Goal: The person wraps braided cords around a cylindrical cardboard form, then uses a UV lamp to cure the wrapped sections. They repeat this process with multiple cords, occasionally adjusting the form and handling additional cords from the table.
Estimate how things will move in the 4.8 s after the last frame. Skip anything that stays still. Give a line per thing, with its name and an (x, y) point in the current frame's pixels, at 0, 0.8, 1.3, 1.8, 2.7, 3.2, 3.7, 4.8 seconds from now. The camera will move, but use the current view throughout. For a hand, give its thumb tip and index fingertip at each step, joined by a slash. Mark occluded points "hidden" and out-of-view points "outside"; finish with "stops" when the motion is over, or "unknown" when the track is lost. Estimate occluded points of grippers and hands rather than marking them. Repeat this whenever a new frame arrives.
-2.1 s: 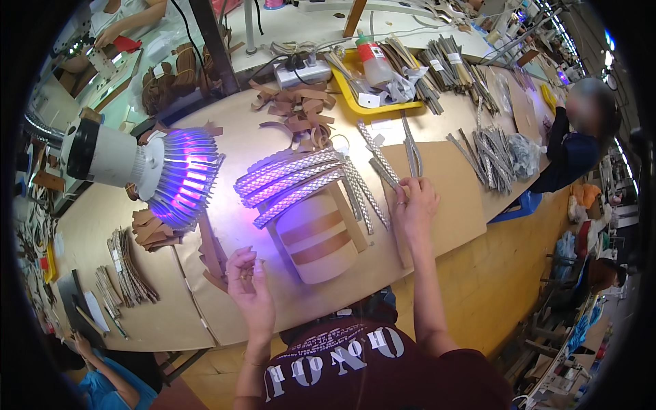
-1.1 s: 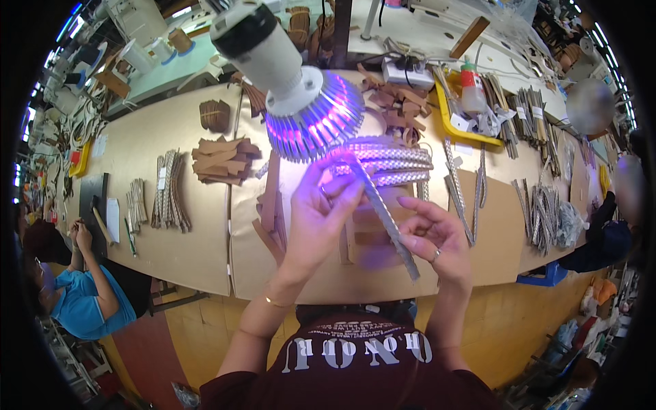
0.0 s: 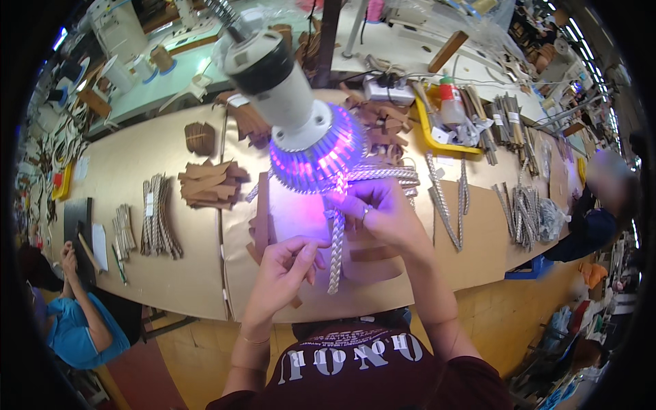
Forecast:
silver braided cord: (337, 234) (407, 232) (416, 228) (414, 227) (410, 232) (389, 235) (378, 237) (362, 241)
left hand: (315, 246)/(328, 244) (365, 271)/(352, 247) (375, 273)/(359, 243) (376, 274)/(361, 243) (368, 268)/(353, 236) (361, 270)/(348, 236) (348, 269)/(337, 238) (352, 276)/(330, 239)
right hand: (330, 195)/(337, 218) (380, 236)/(378, 226) (377, 230)/(390, 217) (375, 229)/(391, 214) (395, 227)/(411, 224) (393, 229)/(408, 229) (403, 222)/(408, 233) (386, 224)/(386, 218)

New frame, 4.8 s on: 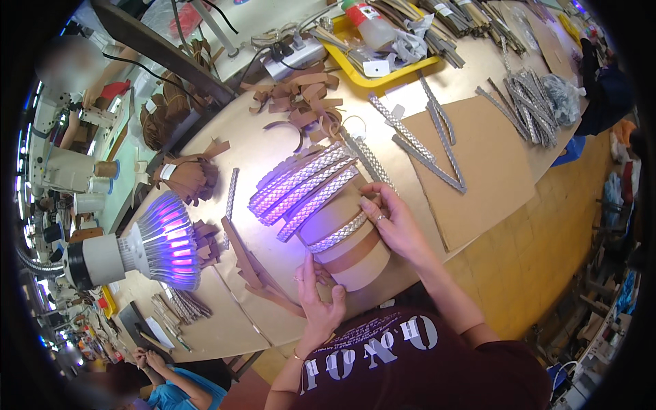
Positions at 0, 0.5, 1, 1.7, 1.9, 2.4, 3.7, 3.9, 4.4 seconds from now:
silver braided cord: (350, 229) (356, 217) (332, 235) (317, 232) (319, 234) (326, 232) (333, 230) (330, 235) (334, 224)
brown leather strip: (341, 238) (355, 226) (330, 244) (317, 238) (320, 239) (327, 236) (333, 236) (333, 234) (333, 230)
left hand: (343, 279)/(308, 250) (332, 278)/(307, 246) (321, 286)/(289, 262) (396, 262)/(357, 228) (397, 257)/(355, 228) (397, 251)/(356, 225) (387, 263)/(346, 231) (381, 259)/(343, 230) (381, 258)/(350, 228)
right hand: (361, 205)/(361, 193) (419, 164)/(382, 194) (362, 200)/(356, 203) (352, 212)/(363, 213) (356, 208)/(362, 211) (360, 211)/(363, 218) (357, 212)/(364, 201) (344, 237)/(342, 217) (357, 212)/(370, 195)

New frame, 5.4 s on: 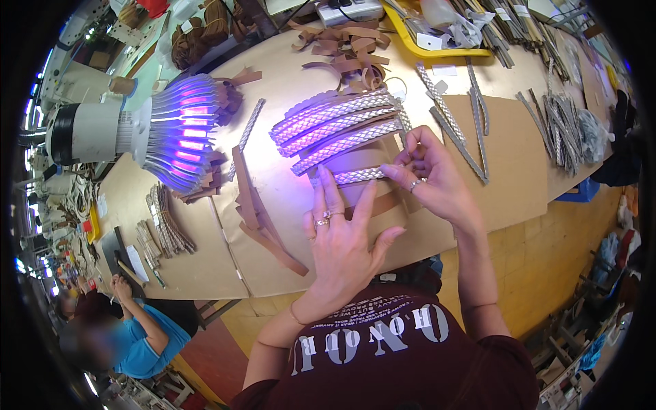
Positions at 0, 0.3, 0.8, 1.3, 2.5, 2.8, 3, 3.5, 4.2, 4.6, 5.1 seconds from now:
silver braided cord: (359, 175) (357, 177) (356, 177) (357, 174) (345, 140) stops
silver braided cord: (404, 121) (404, 121) (404, 121) (404, 121) (404, 121) (404, 121) (404, 121) (404, 121) (444, 132) (413, 158) (295, 222)
brown leather strip: (359, 179) (358, 181) (356, 181) (357, 179) (345, 147) (343, 148) (343, 148) (343, 148) hidden hidden hidden
brown leather strip: (380, 204) (380, 204) (380, 204) (380, 204) (380, 204) (374, 203) (373, 204) (356, 175) stops
silver braided cord: (403, 140) (403, 140) (403, 140) (403, 140) (403, 140) (403, 140) (403, 140) (403, 140) (418, 113) (433, 113) (433, 113)
left hand: (397, 228)/(370, 182) (397, 230)/(370, 183) (403, 226)/(369, 177) (410, 223)/(374, 172) (323, 169)/(310, 148) (337, 209)/(326, 196) (343, 217)/(334, 211) (323, 195)/(307, 180) (334, 222)/(325, 209) (344, 219)/(335, 200) (268, 175)/(249, 143)
right hand: (386, 168)/(407, 154) (384, 170)/(407, 156) (382, 172)/(397, 154) (384, 167)/(392, 167) (413, 114)/(424, 115) (395, 196)/(406, 184) (393, 208)/(405, 192) (410, 141)/(420, 132) (439, 138)/(444, 130) (414, 152)/(417, 142) (337, 210)/(330, 205)

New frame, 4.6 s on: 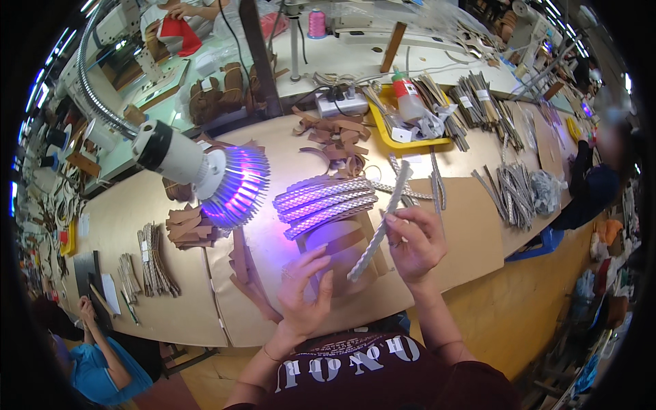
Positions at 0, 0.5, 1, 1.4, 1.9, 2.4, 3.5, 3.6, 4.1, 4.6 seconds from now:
silver braided cord: (385, 221) (302, 261) (276, 217) (255, 258) (322, 235) (320, 254) (326, 247) (327, 247) (337, 243) (344, 242)
left hand: (329, 273)/(323, 257) (274, 232)/(259, 205) (252, 231)/(240, 216) (293, 326)/(279, 281) (331, 286)/(322, 264) (350, 283)/(332, 261) (361, 290)/(334, 258) (359, 290)/(332, 257) (355, 290)/(326, 257) (362, 288)/(332, 255)
right hand: (384, 222)/(387, 214) (326, 263)/(323, 257) (315, 203)/(317, 190) (274, 241)/(271, 252) (360, 225)/(362, 224) (343, 245)/(359, 245) (347, 242)/(362, 245) (349, 244)/(363, 245) (356, 242)/(370, 240) (350, 244)/(373, 241)

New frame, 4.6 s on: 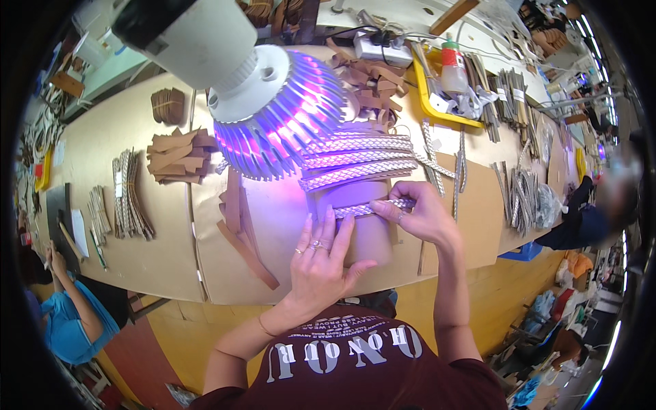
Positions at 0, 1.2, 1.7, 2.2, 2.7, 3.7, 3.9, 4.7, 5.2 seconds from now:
silver braided cord: (375, 208) (371, 206) (370, 208) (362, 211) (365, 211) (352, 215) (348, 216) (379, 200) (374, 169)
brown leather strip: (362, 207) (362, 207) (362, 207) (362, 207) (362, 207) (362, 207) (362, 207) (381, 206) (374, 175)
left hand: (373, 260)/(348, 216) (373, 254)/(352, 214) (374, 256)/(350, 216) (380, 255)/(360, 213) (376, 255)/(364, 210) (377, 253)/(370, 217) (378, 255)/(369, 217) (372, 266)/(363, 228) (361, 194)/(362, 163)
right hand: (371, 208)/(392, 209) (387, 206)/(397, 205) (386, 208)/(397, 211) (376, 208)/(384, 213) (393, 200)/(388, 215) (378, 197)/(373, 212) (374, 198)/(375, 214) (414, 201)/(411, 199) (437, 160)/(432, 159)

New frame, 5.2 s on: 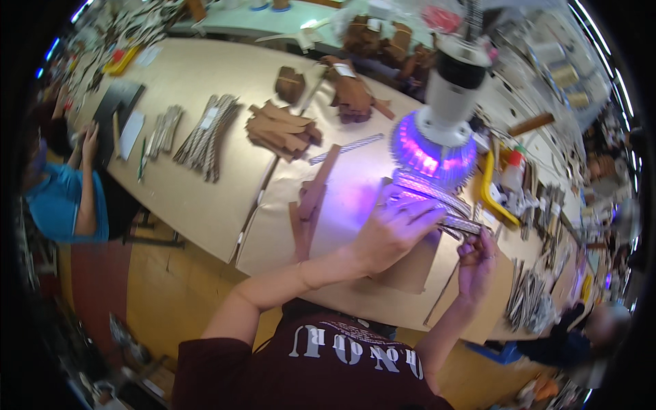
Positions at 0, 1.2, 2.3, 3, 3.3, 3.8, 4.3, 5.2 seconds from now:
silver braided cord: (441, 218) (427, 217) stops
silver braided cord: (473, 232) (473, 232) (473, 228) (528, 267) (485, 245) (434, 198) (437, 246) (420, 251)
brown leather strip: (441, 222) (425, 220) (425, 220) (425, 220) hidden hidden hidden hidden
brown leather strip: (298, 234) (301, 240) (413, 249) (413, 249) (413, 249) (413, 249) (413, 249) hidden
left hand: (427, 232)/(439, 209) (262, 253)/(260, 250) (358, 235)/(352, 210) (378, 250)/(383, 231) (411, 229)/(408, 192) (372, 175)/(362, 140) (395, 238)/(395, 208) (393, 275)/(401, 251)
right hand: (483, 231)/(480, 230) (312, 238)/(309, 215) (472, 228)/(477, 231) (531, 281)/(535, 283) (504, 261)/(509, 259) (469, 211)/(478, 202) (434, 250)/(436, 257) (417, 247)/(430, 261)

